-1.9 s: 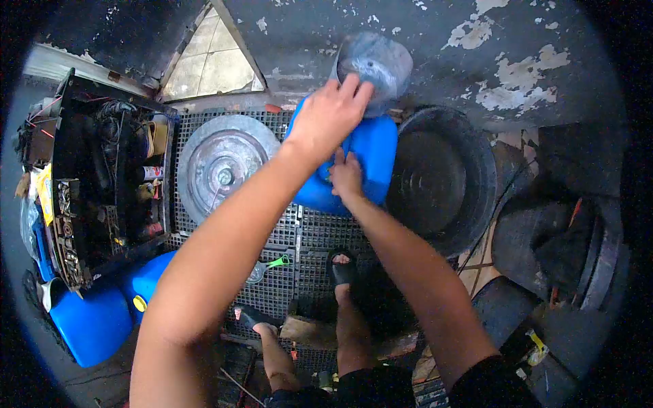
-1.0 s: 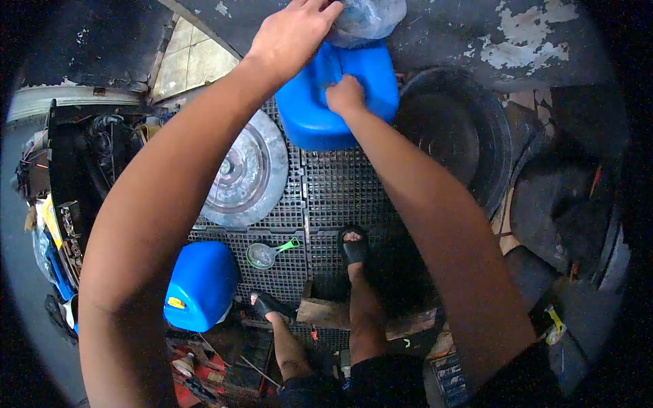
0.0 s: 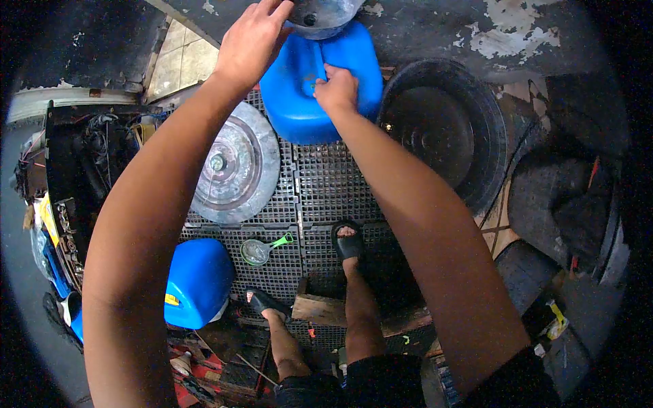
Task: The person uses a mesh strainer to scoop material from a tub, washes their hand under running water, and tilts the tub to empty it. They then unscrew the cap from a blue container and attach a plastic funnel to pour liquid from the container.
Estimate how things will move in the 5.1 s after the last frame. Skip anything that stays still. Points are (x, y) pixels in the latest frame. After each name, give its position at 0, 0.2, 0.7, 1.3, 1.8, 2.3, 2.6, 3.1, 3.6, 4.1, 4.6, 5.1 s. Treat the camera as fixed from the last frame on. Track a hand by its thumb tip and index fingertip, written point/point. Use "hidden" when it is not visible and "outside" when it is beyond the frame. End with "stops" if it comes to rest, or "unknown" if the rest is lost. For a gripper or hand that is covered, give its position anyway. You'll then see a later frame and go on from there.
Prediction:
translucent plastic funnel: (320, 14) (326, 17) (320, 23) (331, 1) (331, 1) (331, 1) (331, 1) (331, 1) (333, 1) (327, 14) (309, 3) outside
left hand: (293, 27)/(294, 5) (294, 30)/(297, 12) (291, 6)/outside (231, 126)/(213, 112) (279, 333)/(277, 324) (220, 332)/(217, 325) (222, 334)/(216, 325) (246, 184)/(245, 174) (315, 80)/(305, 75) (312, 98)/(301, 87) (313, 108)/(299, 92) (312, 117)/(298, 98)
right hand: (321, 82)/(326, 67) (335, 85)/(340, 68) (374, 199)/(375, 191) (382, 242)/(382, 235) (376, 283)/(378, 280) (345, 317)/(347, 314) (319, 325)/(322, 317) (302, 57)/(364, 45) (356, 6)/(369, 12) (360, 22)/(363, 36) outside outside

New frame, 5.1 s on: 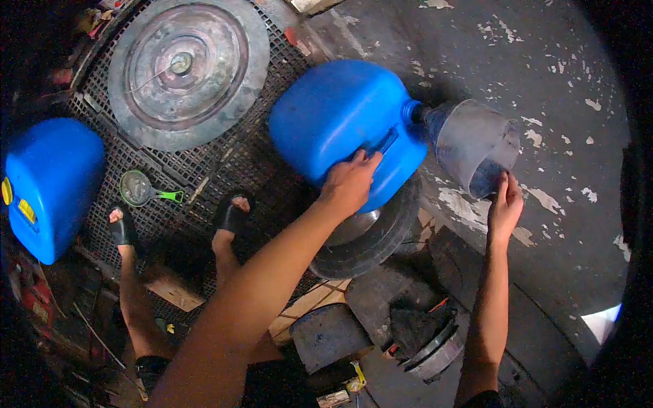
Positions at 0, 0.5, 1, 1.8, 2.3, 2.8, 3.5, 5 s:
translucent plastic funnel: (472, 144) (462, 140) (463, 138) (460, 137) (451, 152) (462, 130) (463, 120) (468, 130)
left hand: (369, 180)/(377, 156) (369, 179)/(377, 155) (374, 175)/(381, 150) (381, 170)/(387, 149) (378, 171)/(383, 152) (379, 172)/(383, 151) (373, 175)/(379, 154) (368, 192)/(366, 173)
right hand: (504, 177)/(503, 173) (501, 139)/(508, 128) (490, 156)/(491, 154) (466, 186)/(456, 185) (495, 166)/(496, 162) (477, 151)/(497, 140) (481, 128)/(488, 116) (471, 167)/(476, 143)

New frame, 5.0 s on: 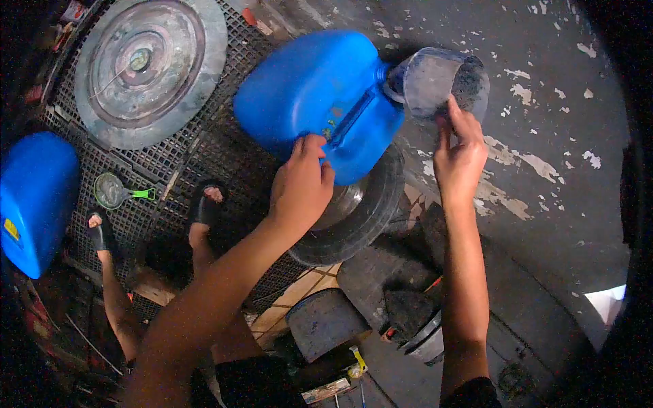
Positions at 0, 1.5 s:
translucent plastic funnel: (441, 85) (439, 109)
left hand: (325, 165)/(320, 143) (298, 188)/(295, 183)
right hand: (448, 126)/(450, 96) (431, 158)/(435, 147)

